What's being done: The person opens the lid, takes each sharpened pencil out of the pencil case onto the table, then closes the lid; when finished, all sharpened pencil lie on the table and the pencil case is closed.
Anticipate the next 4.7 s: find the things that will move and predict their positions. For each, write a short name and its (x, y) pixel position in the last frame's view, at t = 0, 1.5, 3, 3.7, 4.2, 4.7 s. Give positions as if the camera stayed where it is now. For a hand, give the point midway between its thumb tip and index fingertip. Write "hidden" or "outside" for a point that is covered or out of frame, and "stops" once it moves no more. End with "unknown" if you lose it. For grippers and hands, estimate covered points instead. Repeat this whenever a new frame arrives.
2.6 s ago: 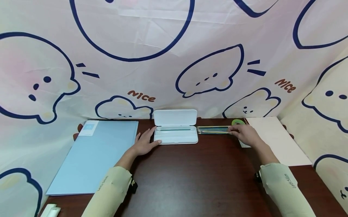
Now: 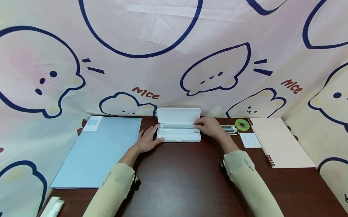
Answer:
teal green pencil: (179, 128) (179, 128) (219, 130) (221, 136) stops
right hand: (191, 126) (187, 129) (225, 132) (232, 138) (232, 136) (231, 132)

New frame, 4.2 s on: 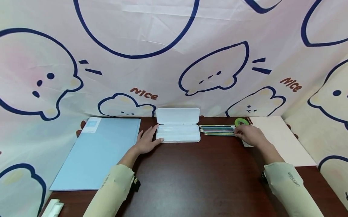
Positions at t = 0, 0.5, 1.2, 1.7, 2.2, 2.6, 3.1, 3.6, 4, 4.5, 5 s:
right hand: (232, 135) (230, 132) (214, 117) (199, 113) (197, 115) (195, 126) (193, 128) (190, 129) (190, 130) stops

